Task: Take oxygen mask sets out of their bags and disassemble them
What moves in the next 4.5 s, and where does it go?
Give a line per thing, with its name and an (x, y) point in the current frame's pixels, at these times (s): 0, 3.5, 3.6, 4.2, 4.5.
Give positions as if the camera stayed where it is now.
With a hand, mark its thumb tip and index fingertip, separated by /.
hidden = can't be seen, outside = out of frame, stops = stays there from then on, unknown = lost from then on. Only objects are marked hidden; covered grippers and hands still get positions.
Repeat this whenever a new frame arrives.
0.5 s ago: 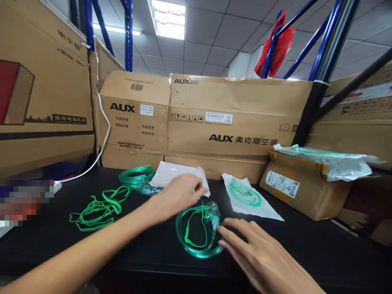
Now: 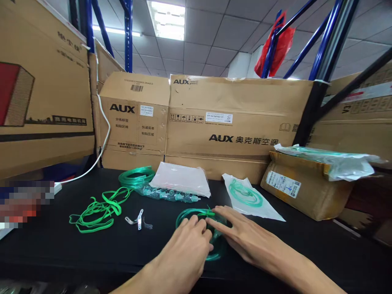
clear green oxygen mask: (213, 222) (221, 226) stops
coiled green tubing: (196, 229) (137, 173) stops
green elastic strap: (199, 215) (200, 241) (199, 245) (206, 228) (206, 224)
left hand: (206, 247)/(209, 240) (205, 223)/(207, 222) (205, 222)/(206, 221) (213, 242)/(208, 238) (211, 230)/(211, 222)
right hand: (232, 232)/(207, 220) (224, 231)/(217, 218) unknown

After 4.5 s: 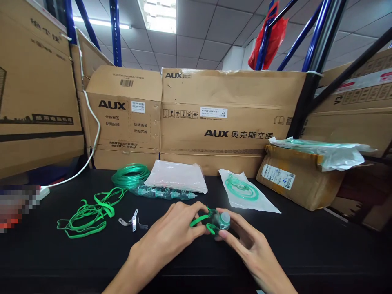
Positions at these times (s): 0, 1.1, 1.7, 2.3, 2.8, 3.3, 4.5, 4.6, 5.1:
clear green oxygen mask: (220, 221) (223, 221) (247, 211) (234, 212) (223, 224) (210, 234) (205, 231) (206, 231) (212, 231)
green elastic strap: (202, 221) (203, 229) (183, 209) (92, 189) (90, 211) stops
metal nose clip: hidden hidden hidden hidden hidden (209, 219) (201, 227) (203, 227) (209, 226)
left hand: (208, 227)/(208, 219) (211, 233)/(211, 210) (191, 202)/(192, 209) (102, 171)/(105, 170) (174, 197)/(175, 191) (211, 219)/(207, 218) (199, 231)/(206, 227) (202, 230)/(208, 226) (208, 229)/(207, 224)
right hand: (220, 228)/(215, 211) (219, 228)/(215, 211) (246, 211)/(243, 206) (230, 217)/(230, 206) (225, 227)/(217, 211) (220, 249)/(208, 222) (208, 233)/(202, 214) (209, 232)/(203, 214) (212, 226)/(205, 213)

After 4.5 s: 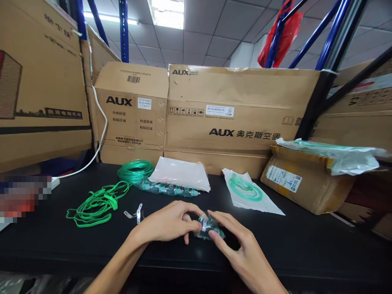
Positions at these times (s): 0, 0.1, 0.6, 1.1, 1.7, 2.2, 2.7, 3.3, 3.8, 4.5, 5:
clear green oxygen mask: (209, 227) (210, 227) (216, 228) (218, 226) (217, 227) (218, 222) (208, 202) (201, 192) stops
metal nose clip: (204, 224) (206, 224) (212, 223) (212, 223) (212, 225) (177, 222) (148, 220) stops
left hand: (202, 227)/(209, 224) (205, 227)/(211, 223) (211, 226)/(210, 221) (214, 228)/(214, 235) (216, 227)/(214, 233) (206, 224)/(203, 229) (148, 224)/(149, 230) (181, 252)/(187, 247) (206, 253)/(212, 258) stops
right hand: (210, 230)/(205, 211) (212, 229)/(206, 211) (214, 223)/(208, 211) (214, 224)/(206, 215) (214, 225)/(205, 217) (217, 221)/(215, 212) (209, 205)/(202, 196) (200, 195)/(199, 188) (255, 204)/(248, 200) (268, 203)/(262, 204) (263, 203)/(260, 206)

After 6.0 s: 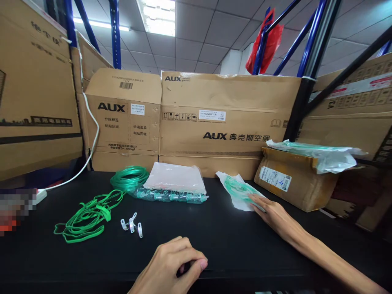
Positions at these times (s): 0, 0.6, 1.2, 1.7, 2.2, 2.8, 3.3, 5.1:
white and clear plastic bag: (240, 192) (243, 190) (252, 213) (195, 175) (176, 176) stops
clear green oxygen mask: (234, 185) (235, 184) (238, 200) (238, 198) (238, 219) (237, 224) (228, 262) hidden
coiled green tubing: (240, 191) (242, 189) (251, 208) (257, 207) (233, 235) (232, 241) (202, 265) hidden
green elastic strap: hidden hidden (240, 210) (242, 207) (231, 218) (232, 226) (212, 260) hidden
left hand: (201, 260)/(207, 267) (230, 204)/(229, 210) (224, 174)/(220, 172) (178, 158)/(175, 158) (162, 161)/(159, 157) (256, 278)/(234, 249) outside/(192, 267) unknown
right hand: (252, 205)/(245, 198) (236, 196)/(235, 190) (281, 243)/(264, 233) (270, 227)/(262, 223) (205, 243)/(209, 235) (249, 230)/(229, 214) (232, 277)/(215, 257) unknown

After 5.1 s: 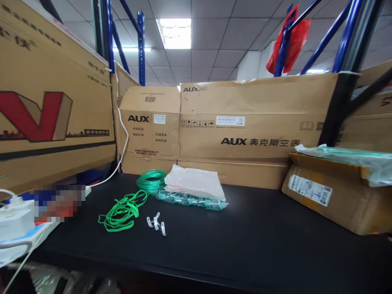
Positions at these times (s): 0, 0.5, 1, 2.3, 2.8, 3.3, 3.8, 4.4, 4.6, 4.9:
clear green oxygen mask: hidden hidden (267, 253) (243, 234) (248, 230) (247, 231) (245, 233) (254, 223) (249, 226) (242, 231)
coiled green tubing: hidden (154, 154) (155, 178) stops
green elastic strap: hidden hidden (234, 263) (219, 253) (239, 242) (225, 229) (228, 229) (151, 184) (134, 197) (120, 196)

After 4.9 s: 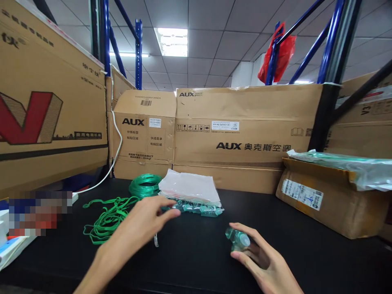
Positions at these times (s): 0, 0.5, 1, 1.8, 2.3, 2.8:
clear green oxygen mask: (238, 239) (222, 236) (220, 239) (234, 246) (239, 233) (231, 236)
metal nose clip: hidden (216, 229) (219, 235) (227, 250) hidden hidden
left hand: (177, 209)/(176, 204) (219, 229)/(216, 236) (216, 239)/(223, 246) (227, 242)/(226, 239) (247, 281)/(250, 270) (213, 267)/(211, 267)
right hand: (233, 247)/(230, 228) (230, 247)/(221, 236) (228, 246)/(217, 226) (228, 243)/(221, 225) (235, 232)/(230, 220) (228, 238)/(225, 226)

